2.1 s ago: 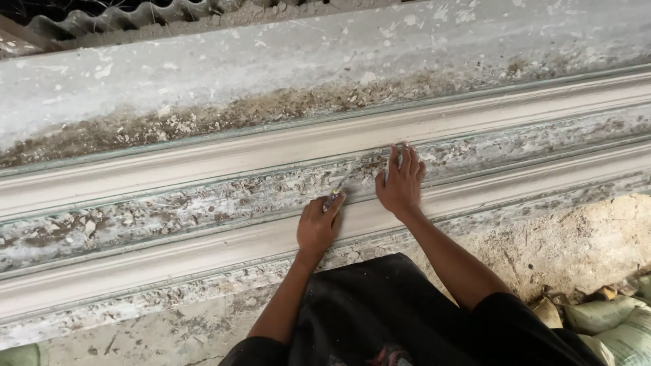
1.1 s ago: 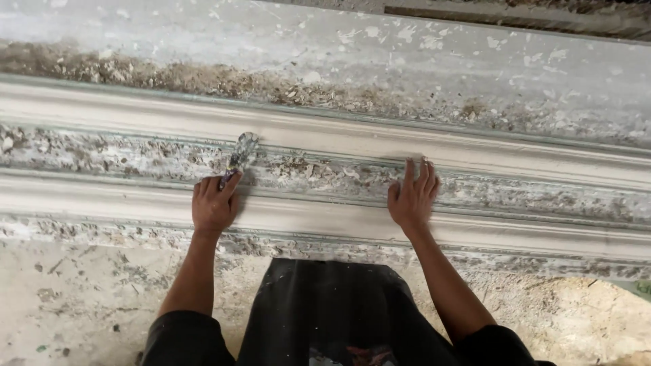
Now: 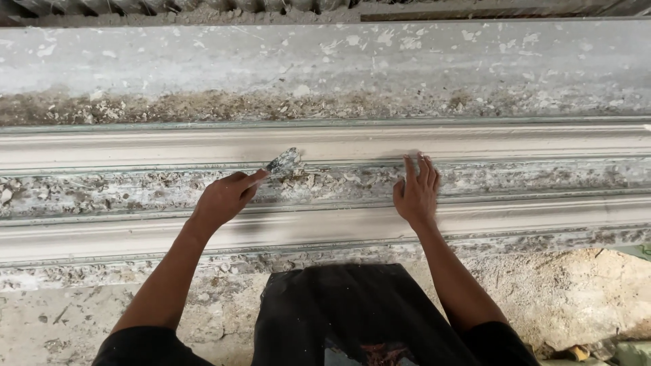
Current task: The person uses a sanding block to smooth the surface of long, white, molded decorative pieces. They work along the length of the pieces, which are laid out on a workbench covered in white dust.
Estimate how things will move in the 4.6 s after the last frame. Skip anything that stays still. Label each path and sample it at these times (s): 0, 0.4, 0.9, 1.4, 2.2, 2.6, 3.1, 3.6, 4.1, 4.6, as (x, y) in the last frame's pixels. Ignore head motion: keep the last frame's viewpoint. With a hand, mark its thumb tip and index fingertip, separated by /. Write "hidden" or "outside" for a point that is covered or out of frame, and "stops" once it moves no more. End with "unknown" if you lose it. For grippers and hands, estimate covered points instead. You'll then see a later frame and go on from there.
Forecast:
plaster-stained putty knife with purple and yellow handle: (267, 171) (283, 168) (277, 166) (300, 171) (317, 170) (322, 178) (347, 168) (341, 171) (344, 169) (373, 166)
left hand: (257, 188)/(265, 170) (271, 187)/(278, 177) (266, 186)/(273, 175) (292, 187)/(300, 176) (304, 190)/(314, 179) (312, 204)/(314, 180) (331, 187)/(337, 170) (329, 190)/(334, 171) (333, 186)/(339, 168) (362, 184)/(370, 167)
right hand: (403, 180)/(408, 157) (403, 181)/(409, 156) (404, 180)/(411, 156) (407, 182)/(414, 158) (406, 183)/(412, 159) (408, 183)/(415, 158) (410, 183)/(417, 159) (411, 185)/(418, 162) (427, 187)/(441, 167) (445, 187)/(460, 164)

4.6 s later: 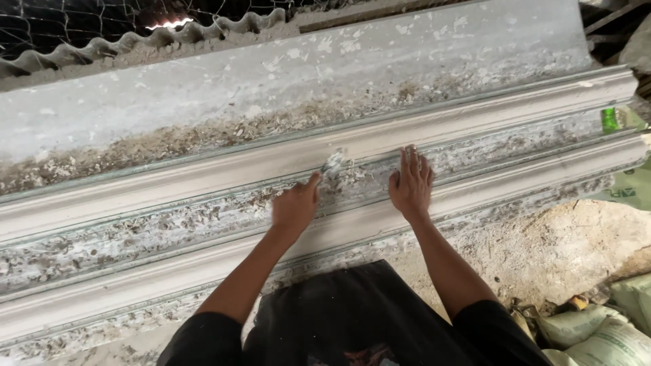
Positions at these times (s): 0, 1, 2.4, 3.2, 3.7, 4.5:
plaster-stained putty knife with purple and yellow handle: (322, 173) (348, 166) (371, 163) (374, 180) (383, 174) (401, 163)
left hand: (318, 192)/(320, 175) (339, 185)/(342, 167) (369, 180)/(358, 161) (374, 200)/(364, 188) (379, 192)/(372, 176) (399, 182)/(401, 171)
right hand: (397, 173)/(404, 148) (395, 174)/(405, 150) (470, 145)/(476, 122) (464, 148)/(471, 124) (467, 153)/(475, 131) (472, 152)/(479, 130)

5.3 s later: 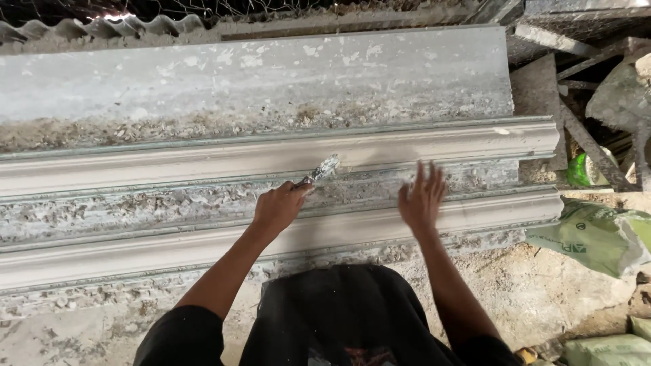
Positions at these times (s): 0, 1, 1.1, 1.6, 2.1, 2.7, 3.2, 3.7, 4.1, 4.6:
plaster-stained putty knife with purple and yellow handle: (312, 178) (339, 173) (332, 173) (355, 172) (324, 190) (343, 176) (349, 178) (347, 180) (356, 180) (371, 175)
left hand: (303, 199)/(310, 186) (329, 189)/(333, 183) (324, 194)/(331, 182) (347, 187)/(355, 181) (313, 209)/(322, 197) (332, 193)/(338, 185) (343, 197)/(347, 187) (340, 198)/(344, 188) (351, 198)/(356, 189) (366, 194)/(370, 185)
right hand: (406, 182)/(423, 162) (421, 179)/(438, 161) (420, 180)/(438, 161) (420, 181)/(438, 161) (411, 198)/(426, 181) (400, 201)/(419, 182) (472, 171)/(488, 155) (480, 173)/(491, 152) (480, 173)/(490, 152) (486, 175)/(498, 153)

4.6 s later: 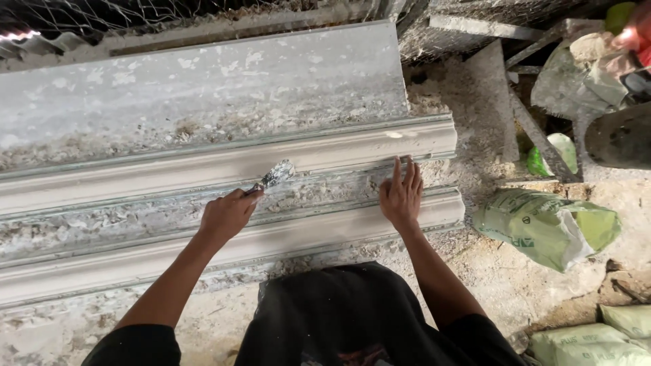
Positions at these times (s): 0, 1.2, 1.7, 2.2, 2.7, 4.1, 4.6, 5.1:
plaster-stained putty knife with purple and yellow handle: (261, 184) (285, 181) (303, 177) (314, 177) (314, 177) (351, 176) (350, 175) (367, 176)
left hand: (254, 205)/(261, 194) (277, 200)/(285, 188) (294, 198)/(300, 189) (303, 195)/(311, 187) (305, 198)/(314, 186) (337, 194)/(349, 184) (338, 194)/(349, 185) (357, 191)/(366, 183)
right hand: (389, 181)/(399, 157) (391, 183)/(403, 158) (394, 183)/(404, 160) (393, 184)/(402, 160) (397, 182)/(414, 160) (431, 177)/(450, 160) (436, 180)/(452, 163) (437, 184)/(451, 166)

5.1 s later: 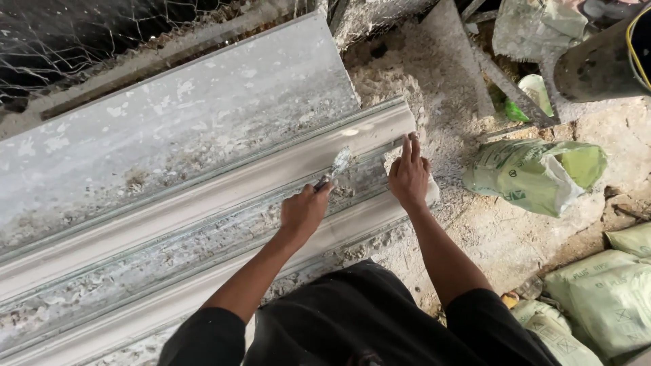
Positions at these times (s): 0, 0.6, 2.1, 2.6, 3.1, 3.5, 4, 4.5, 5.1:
plaster-stained putty knife with purple and yellow handle: (329, 176) (343, 171) (367, 164) (386, 160) (389, 157) (374, 88) (347, 77) (295, 94) (328, 81)
left hand: (324, 194)/(330, 183) (335, 190)/(345, 179) (362, 184)/(368, 172) (385, 172)/(382, 172) (388, 172)/(386, 171) (379, 92)/(388, 68) (338, 86)/(336, 88) (297, 90)/(276, 100) (316, 93)/(319, 87)
right hand: (401, 157)/(409, 135) (398, 162)/(406, 138) (396, 168)/(418, 141) (400, 167)/(423, 147) (398, 165)/(422, 150) (399, 165)/(414, 146) (401, 164)/(419, 145) (399, 165)/(416, 147) (402, 162)/(420, 143)

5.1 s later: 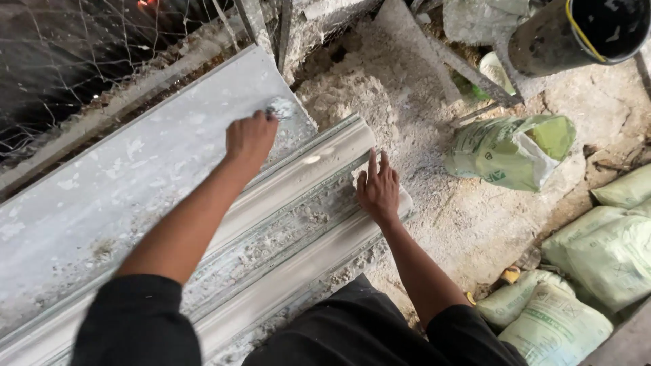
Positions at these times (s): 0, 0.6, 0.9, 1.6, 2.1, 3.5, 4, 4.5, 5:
plaster-stained putty knife with purple and yellow handle: (269, 115) (280, 98) (301, 127) (245, 316) outside outside outside outside outside
left hand: (260, 130)/(262, 124) (284, 122)/(284, 110) (295, 122)/(293, 120) (262, 333)/(237, 327) outside outside outside outside outside
right hand: (364, 171)/(376, 147) (363, 174)/(376, 150) (364, 173)/(376, 148) (361, 167)/(363, 144) (268, 354)/(265, 345) outside outside outside outside

